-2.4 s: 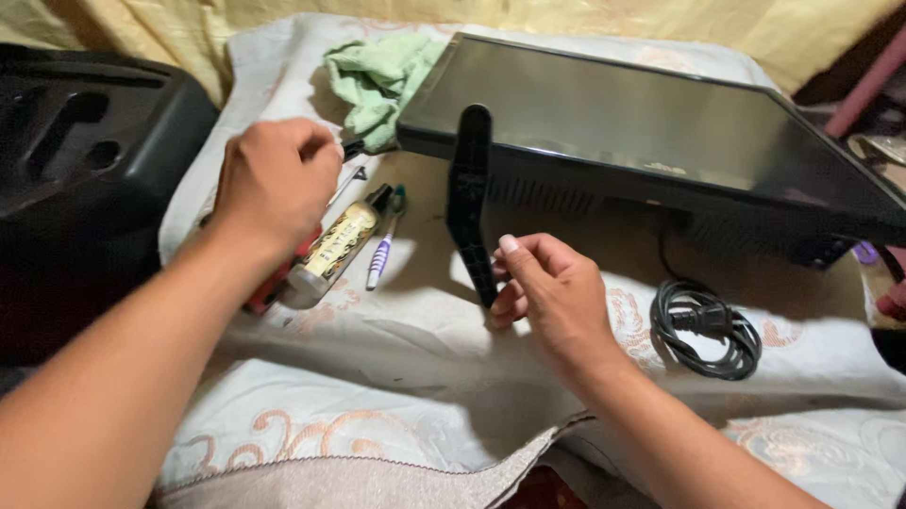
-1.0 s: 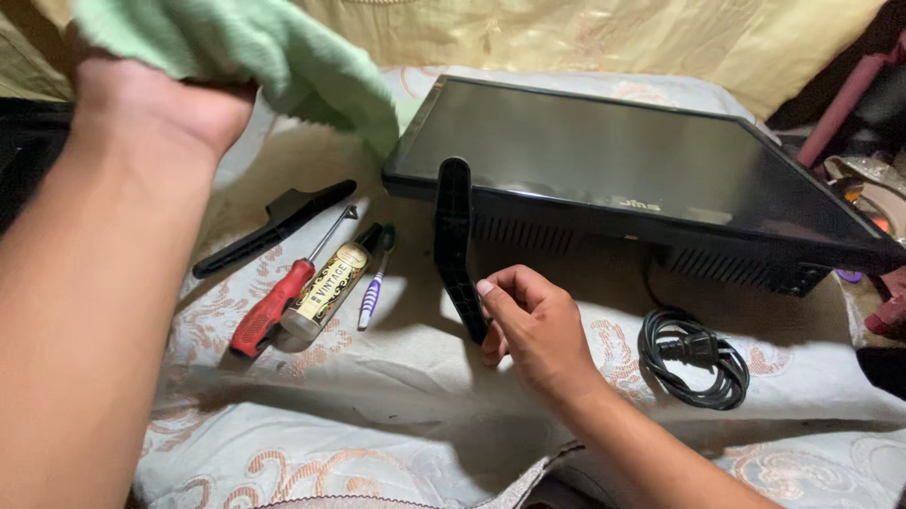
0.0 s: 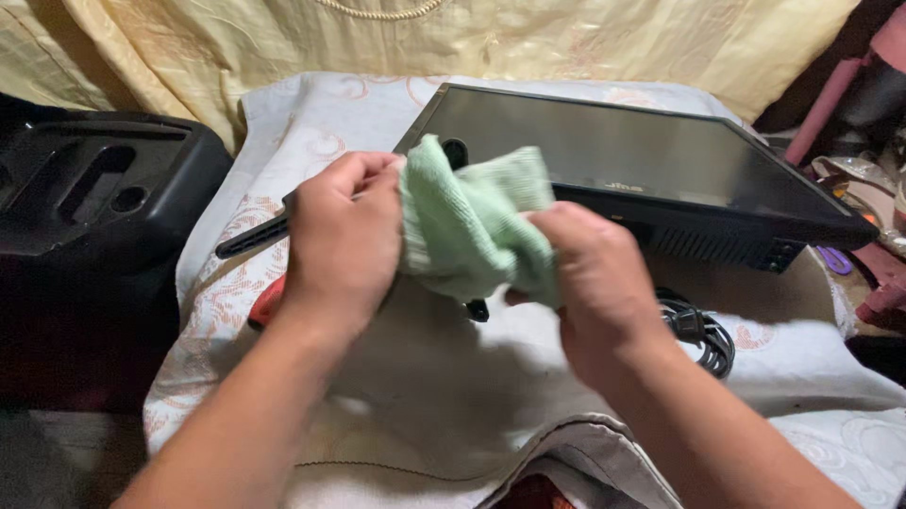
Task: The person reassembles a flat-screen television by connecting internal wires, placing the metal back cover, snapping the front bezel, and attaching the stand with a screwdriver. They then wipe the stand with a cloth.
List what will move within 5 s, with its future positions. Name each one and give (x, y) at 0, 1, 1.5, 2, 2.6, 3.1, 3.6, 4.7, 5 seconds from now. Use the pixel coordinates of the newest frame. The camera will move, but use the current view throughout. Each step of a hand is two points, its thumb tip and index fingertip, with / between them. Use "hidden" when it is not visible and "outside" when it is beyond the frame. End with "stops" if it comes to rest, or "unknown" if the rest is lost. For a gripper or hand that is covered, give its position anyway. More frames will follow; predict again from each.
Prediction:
light green cloth: (474, 223) (454, 196) (469, 268) (466, 295) (442, 276) (414, 236) (413, 243) (458, 283) (467, 287)
left hand: (401, 161)/(408, 158) (437, 203)/(428, 176) (453, 269)/(443, 287) (454, 274)/(448, 290) (447, 244)/(445, 224) (431, 180)/(450, 186) (436, 214)/(465, 197) (464, 281)/(446, 289) (475, 279)/(453, 281)
right hand: (524, 213)/(508, 218) (469, 228)/(472, 162) (486, 271)/(472, 240) (479, 275)/(479, 253) (500, 237)/(464, 225) (447, 262)/(458, 247) (457, 255)/(456, 273) (475, 285)/(469, 279) (503, 293)/(484, 281)

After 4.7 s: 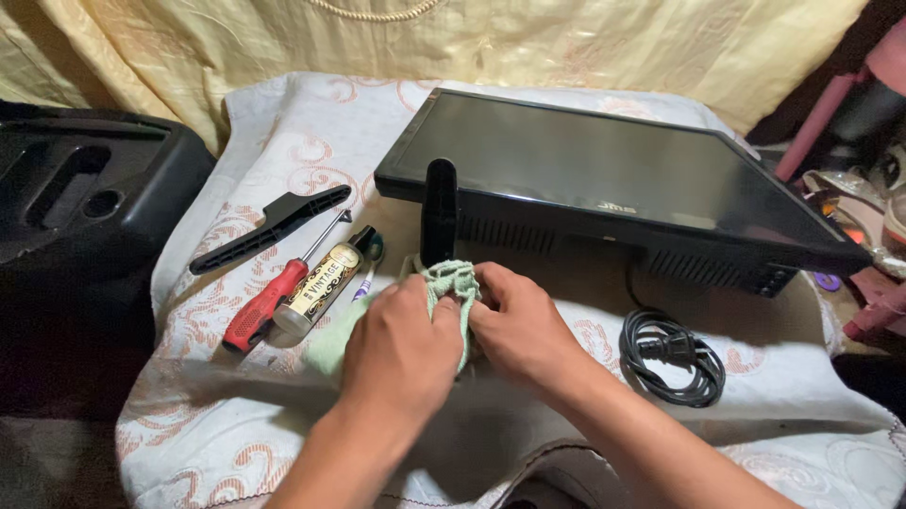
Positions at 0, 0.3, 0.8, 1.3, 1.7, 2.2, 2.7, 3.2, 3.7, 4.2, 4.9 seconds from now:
light green cloth: (442, 297) (450, 305) (452, 250) (440, 284) (461, 190) (463, 211) (443, 231) (424, 285) (467, 314) (569, 319) (491, 359)
left hand: (448, 295)/(430, 302) (458, 296)/(436, 295) (436, 216)/(409, 223) (410, 242)/(403, 248) (457, 188)/(416, 119) (451, 161)/(443, 151) (415, 172)/(421, 165) (449, 299)/(439, 292) (502, 315)/(493, 310) (535, 288)/(528, 289) (438, 296)/(424, 252)
right hand: (460, 298)/(454, 291) (489, 306)/(470, 293) (499, 290)/(485, 289) (489, 310)/(475, 310) (491, 308)/(479, 313) (491, 310)/(479, 318) (492, 312)/(480, 317) (500, 311)/(482, 307) (520, 293)/(505, 313) (585, 266)/(582, 247) (482, 308)/(470, 271)

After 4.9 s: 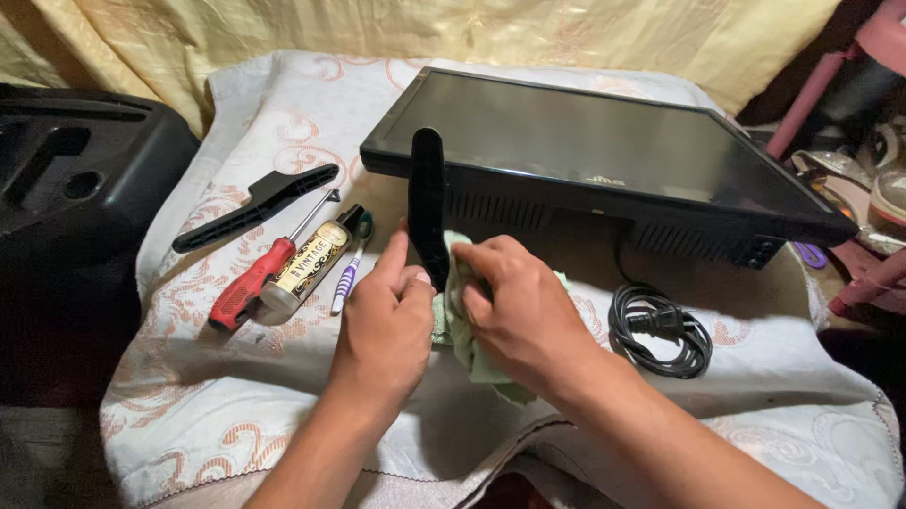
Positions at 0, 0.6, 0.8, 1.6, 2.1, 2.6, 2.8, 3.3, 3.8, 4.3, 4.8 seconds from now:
light green cloth: (474, 332) (494, 348) (520, 340) (414, 328) (385, 287) (288, 113) (296, 93) (337, 76) stops
left hand: (424, 275)/(409, 233) (448, 248)/(426, 276) (432, 252)/(403, 290) (399, 267)/(420, 263) (365, 261)/(389, 244) (269, 93)/(268, 94) (297, 93)/(291, 80) (352, 72)/(358, 111) (393, 91)/(383, 140) (397, 138)/(403, 161) (392, 102)/(399, 123)
right hand: (467, 286)/(455, 250) (512, 302)/(501, 278) (540, 276)/(513, 273) (443, 289)/(417, 264) (448, 259)/(431, 233) (490, 253)/(476, 262) (506, 242)/(494, 256) (621, 179)/(589, 191) (826, 143)/(852, 148) (788, 194)/(771, 200) (781, 200)/(771, 194)

